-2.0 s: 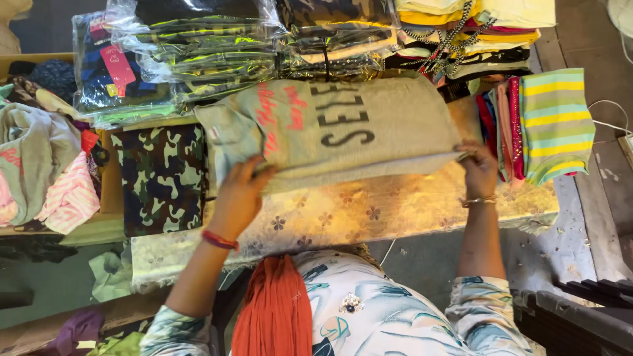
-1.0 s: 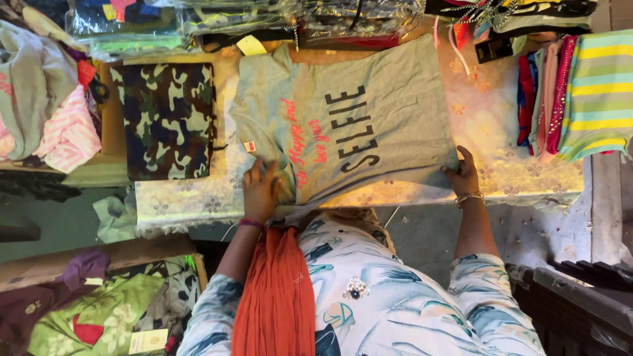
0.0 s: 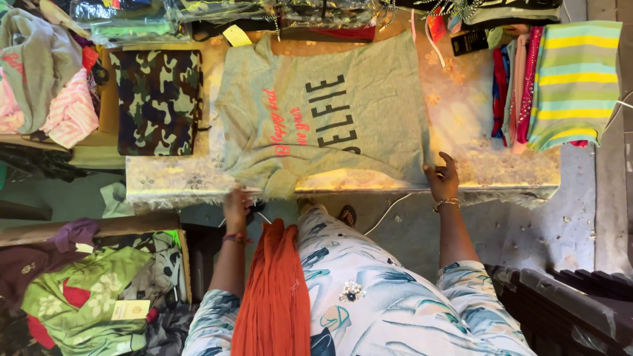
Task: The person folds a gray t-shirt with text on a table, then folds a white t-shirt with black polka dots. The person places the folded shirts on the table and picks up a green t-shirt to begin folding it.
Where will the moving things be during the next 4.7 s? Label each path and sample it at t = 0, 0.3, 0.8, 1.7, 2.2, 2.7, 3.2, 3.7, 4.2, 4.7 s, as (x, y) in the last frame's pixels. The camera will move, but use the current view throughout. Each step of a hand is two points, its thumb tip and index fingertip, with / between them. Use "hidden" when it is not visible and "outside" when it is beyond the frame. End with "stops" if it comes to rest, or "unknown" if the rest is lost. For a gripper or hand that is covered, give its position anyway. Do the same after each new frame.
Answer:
gray t-shirt with SELFIE text: (324, 114) (322, 114) (323, 120) (325, 123) (332, 128) (331, 129) (330, 125) (335, 129) (339, 125) (336, 132)
left hand: (238, 187)/(248, 192) (278, 195)/(275, 190) (271, 233)/(271, 231) (214, 185)/(215, 187) (226, 187)/(216, 182) (219, 132)/(215, 128) (233, 119)/(224, 115) (291, 134)/(284, 114) (312, 129)/(306, 107) (233, 130)/(228, 129)
right hand: (428, 164)/(441, 151) (422, 170)/(434, 153) (428, 167)/(436, 153) (433, 176)/(437, 162) (437, 181)/(444, 167) (421, 172)/(434, 154) (420, 167)/(431, 150) (359, 140)/(361, 117) (341, 133)/(342, 106) (442, 106)/(456, 103)

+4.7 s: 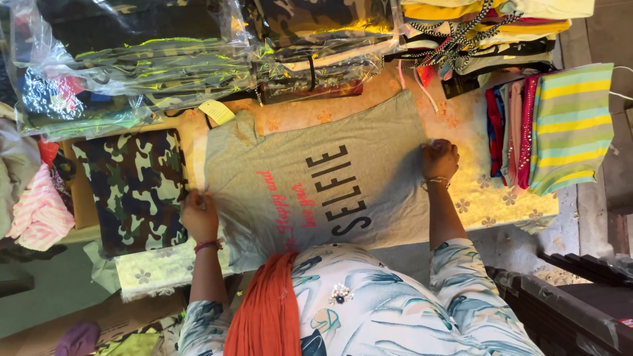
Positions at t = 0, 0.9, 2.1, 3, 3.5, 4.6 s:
gray t-shirt with SELFIE text: (316, 184) (318, 211) (327, 108) (326, 162) stops
left hand: (207, 195)/(201, 192) (174, 209)/(176, 203) (106, 127)/(112, 109) (218, 221)/(220, 215) (208, 210)/(208, 207) (277, 217)/(269, 195)
right hand: (423, 145)/(437, 141) (448, 164)/(444, 157) (520, 94)/(530, 82) (438, 190)/(438, 187) (442, 187)/(446, 178) (386, 197)/(397, 173)

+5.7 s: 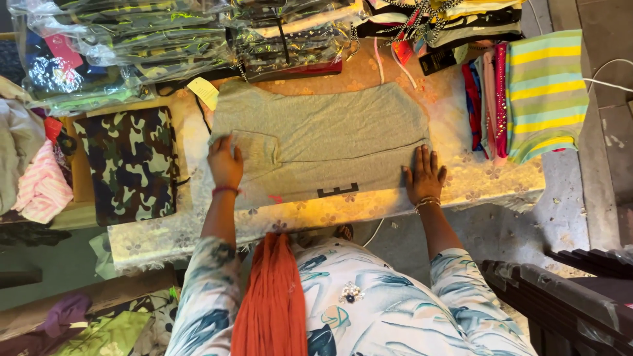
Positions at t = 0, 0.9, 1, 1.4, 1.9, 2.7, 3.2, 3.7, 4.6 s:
left hand: (236, 146)/(232, 137) (274, 186)/(277, 171) (284, 193)/(285, 177) (238, 207)/(231, 191) (278, 194)/(278, 187) (280, 186)/(269, 164) (260, 196)/(252, 172) (222, 140)/(209, 128) (216, 117)/(207, 104)
right hand: (405, 167)/(420, 147) (404, 167)/(420, 147) (403, 167)/(419, 147) (381, 184)/(389, 160) (379, 192)/(381, 167) (367, 187)/(374, 165) (394, 178)/(409, 158) (400, 152)/(406, 138) (398, 103)/(396, 95)

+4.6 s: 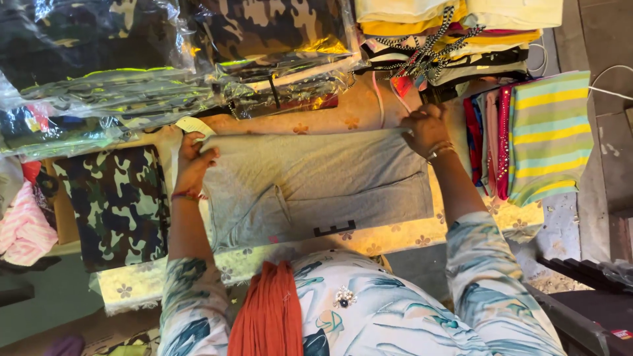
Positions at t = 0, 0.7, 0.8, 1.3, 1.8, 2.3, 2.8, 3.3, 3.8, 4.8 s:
gray t-shirt with SELFIE text: (315, 186) (315, 202) (316, 202) (321, 196) (323, 198) (324, 198) (320, 199) (319, 198) (319, 201) (327, 202)
left hand: (213, 151)/(203, 136) (243, 209)/(233, 200) (254, 206)/(239, 185) (260, 206)/(244, 183) (250, 203)/(232, 182) (250, 203)/(229, 183) (250, 210)/(241, 196) (246, 207)/(247, 201) (276, 213)/(264, 185) (375, 200)/(377, 175)
right hand: (404, 136)/(402, 127) (410, 174)/(429, 158) (404, 168)/(422, 150) (442, 144)/(439, 149) (377, 162)/(378, 146) (412, 165)/(447, 151) (418, 174)/(432, 174) (413, 178)/(423, 175) (425, 176)/(426, 173) (426, 193)/(428, 180)

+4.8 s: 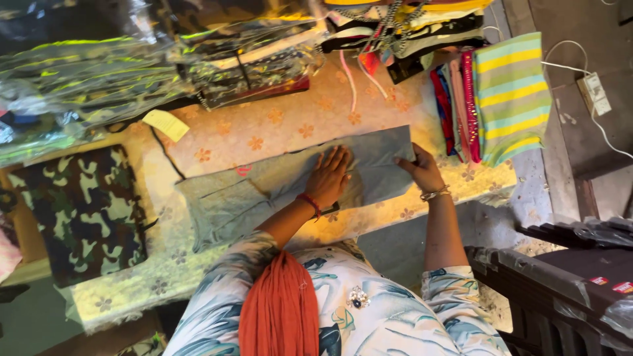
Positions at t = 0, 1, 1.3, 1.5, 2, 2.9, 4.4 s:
gray t-shirt with SELFIE text: (302, 184) (267, 196) (270, 195) (271, 195) (269, 193) (247, 203) (285, 170)
left hand: (349, 176)/(347, 152) (316, 183)/(312, 189) (320, 197)/(297, 169) (320, 194)/(318, 171) (324, 190)/(309, 157) (203, 203)/(221, 191) (243, 171)/(251, 166)
right hand: (396, 161)/(396, 149) (336, 185)/(336, 163) (325, 190)/(326, 163) (323, 194)/(326, 161) (340, 202)/(352, 176) (279, 221)/(263, 200) (314, 163)/(308, 156)

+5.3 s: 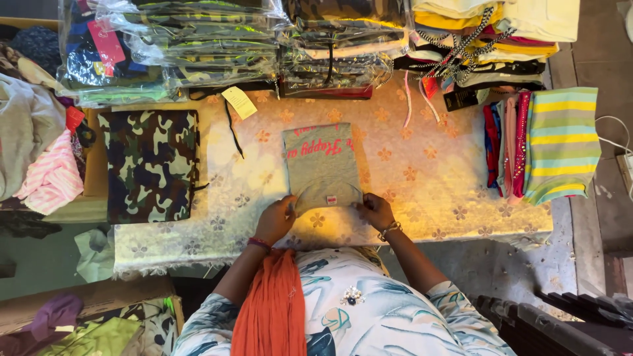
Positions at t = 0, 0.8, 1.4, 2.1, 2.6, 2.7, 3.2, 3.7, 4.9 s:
gray t-shirt with SELFIE text: (321, 166) (318, 164) (318, 164) (318, 164) (318, 164) (318, 164) (321, 163) (319, 165) (543, 144)
left hand: (294, 210)/(294, 198) (320, 179)/(314, 155) (319, 159)/(312, 136) (317, 157)/(307, 133) (317, 156)/(307, 134) (317, 156)/(307, 133) (313, 187)/(296, 159) (305, 178)/(301, 171) (521, 172)/(508, 137)
right hand: (354, 203)/(364, 208) (330, 183)/(330, 160) (322, 157)/(327, 131) (320, 155)/(327, 128) (321, 155)/(326, 129) (320, 154)/(326, 128) (344, 194)/(353, 168) (341, 170)/(351, 167) (573, 151)/(586, 130)

